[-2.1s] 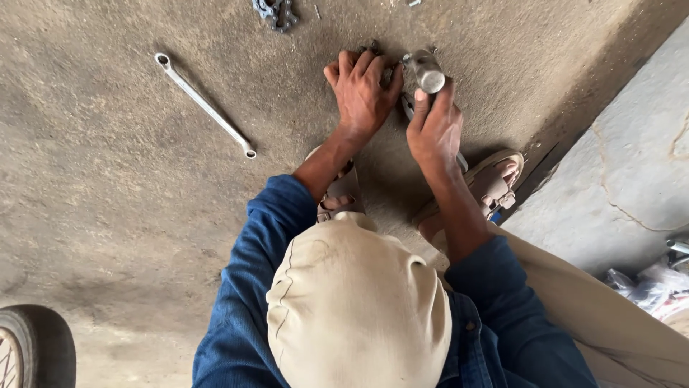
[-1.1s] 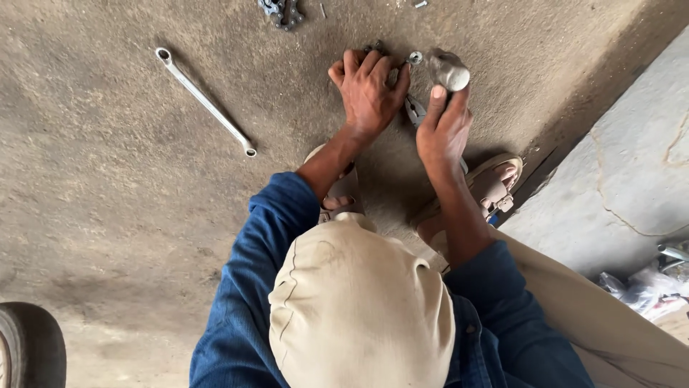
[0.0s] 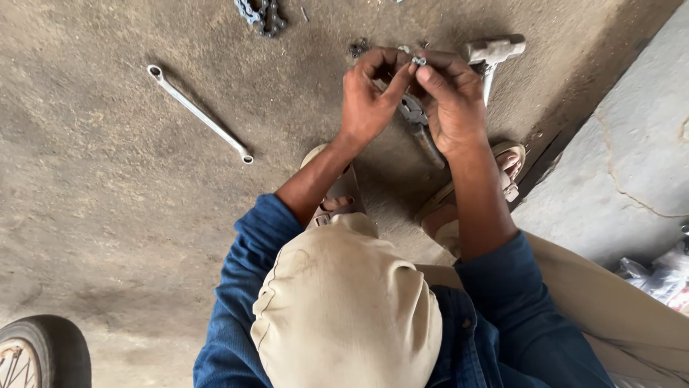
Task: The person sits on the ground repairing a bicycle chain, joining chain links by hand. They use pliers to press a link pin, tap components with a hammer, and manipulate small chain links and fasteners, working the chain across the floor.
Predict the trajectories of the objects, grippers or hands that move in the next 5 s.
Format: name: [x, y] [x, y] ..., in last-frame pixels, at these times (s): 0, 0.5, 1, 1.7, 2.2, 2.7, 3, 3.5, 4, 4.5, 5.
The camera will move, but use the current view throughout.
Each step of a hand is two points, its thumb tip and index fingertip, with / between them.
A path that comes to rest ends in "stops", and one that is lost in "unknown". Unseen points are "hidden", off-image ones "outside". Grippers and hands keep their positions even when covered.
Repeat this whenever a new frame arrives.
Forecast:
small steel hammer: [490, 65] [490, 65] [490, 65] [490, 65] [492, 71] [494, 66] [491, 65] [490, 65] [491, 66] [500, 52] [435, 74]
small chain connecting link: [419, 61] [413, 67] [403, 68] [401, 63] [400, 62] [398, 57] [396, 56] [400, 53] [399, 52] [406, 49] [406, 53]
left hand: [408, 64]/[404, 65] [412, 68]/[408, 75] [398, 66]/[409, 64] [398, 71]/[401, 52] [396, 65]/[392, 61] [390, 61]/[389, 63] [397, 67]/[386, 59] [394, 66]/[388, 56] [396, 63]/[391, 55] [400, 60]/[399, 51] [399, 63]/[400, 51]
right hand: [425, 68]/[425, 59] [409, 80]/[415, 73] [402, 77]/[412, 80] [407, 80]/[412, 77] [477, 80]/[510, 60] [482, 78]/[523, 57] [477, 78]/[520, 55] [477, 77]/[520, 54] [476, 82]/[520, 56] [495, 71]/[530, 50] [425, 92]/[457, 57]

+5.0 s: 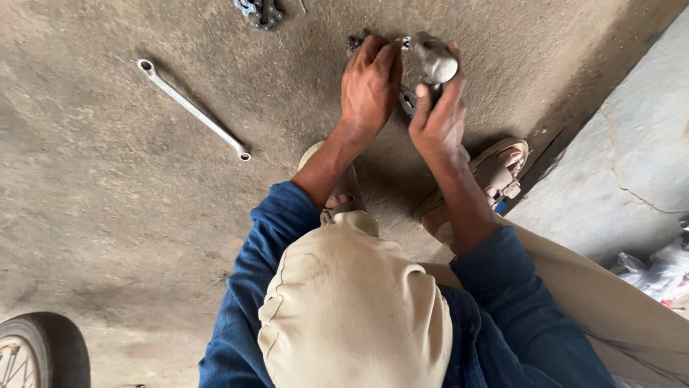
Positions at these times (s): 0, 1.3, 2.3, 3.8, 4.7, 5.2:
small steel hammer: [436, 65] [430, 65] [423, 53] [435, 64] [517, 60] [530, 65]
small chain connecting link: [405, 43] hidden hidden hidden [421, 63] [424, 64]
left hand: [398, 54]/[399, 41] [397, 52]/[393, 36] [390, 51]/[393, 43] [391, 52]/[393, 46] [413, 72]/[403, 69] [416, 71]/[413, 65]
right hand: [425, 84]/[458, 47] [420, 84]/[452, 51] [420, 71]/[446, 40] [428, 84]/[456, 62] [508, 77]/[547, 46] [435, 64]/[431, 53]

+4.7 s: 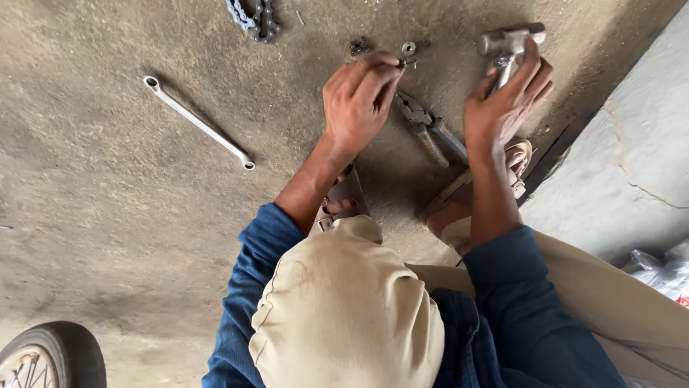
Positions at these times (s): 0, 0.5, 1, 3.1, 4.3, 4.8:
small steel hammer: [507, 56] [503, 86] stops
small chain connecting link: [408, 64] [411, 64] [354, 85] [334, 73] [347, 89] [324, 91]
long roller chain: [253, 18] [253, 18] [253, 18] [253, 18] [346, 9] [344, 16]
left hand: [401, 72]/[391, 70] [403, 71]/[399, 65] [352, 96]/[351, 84] [333, 80]/[329, 72] [341, 95]/[337, 82] [320, 99]/[315, 87]
right hand: [500, 73]/[537, 41] [422, 64]/[417, 53] [385, 52]/[387, 40] unknown

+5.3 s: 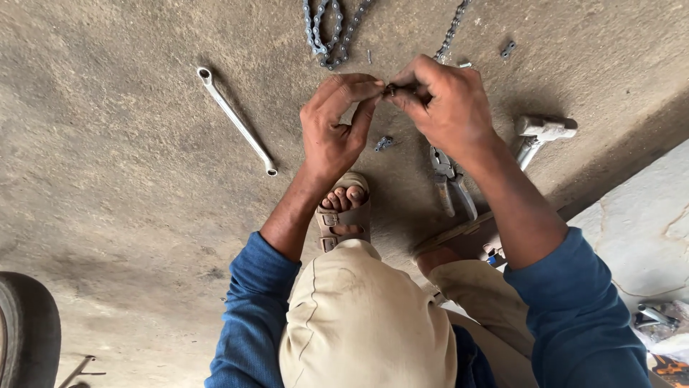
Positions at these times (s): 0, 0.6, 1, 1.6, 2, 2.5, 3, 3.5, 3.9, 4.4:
long roller chain: [452, 30] [458, 38] [467, 40] [465, 41] [442, 37] [449, 36] [448, 37] [451, 39] [402, 100] [399, 101]
left hand: [376, 94]/[376, 89] [372, 99]/[378, 96] [367, 100]/[374, 95] [371, 101]/[370, 101] [366, 96]/[366, 96] [366, 97]/[364, 101] [361, 98]/[364, 100] [370, 99]/[369, 106] stops
right hand: [391, 94]/[404, 85] [392, 91]/[405, 90] [393, 97]/[401, 84] [389, 105]/[397, 93] [389, 108]/[394, 90] [389, 111]/[393, 91] [390, 110]/[395, 90] [393, 109]/[399, 91] [394, 109]/[395, 83] [389, 110]/[390, 86]

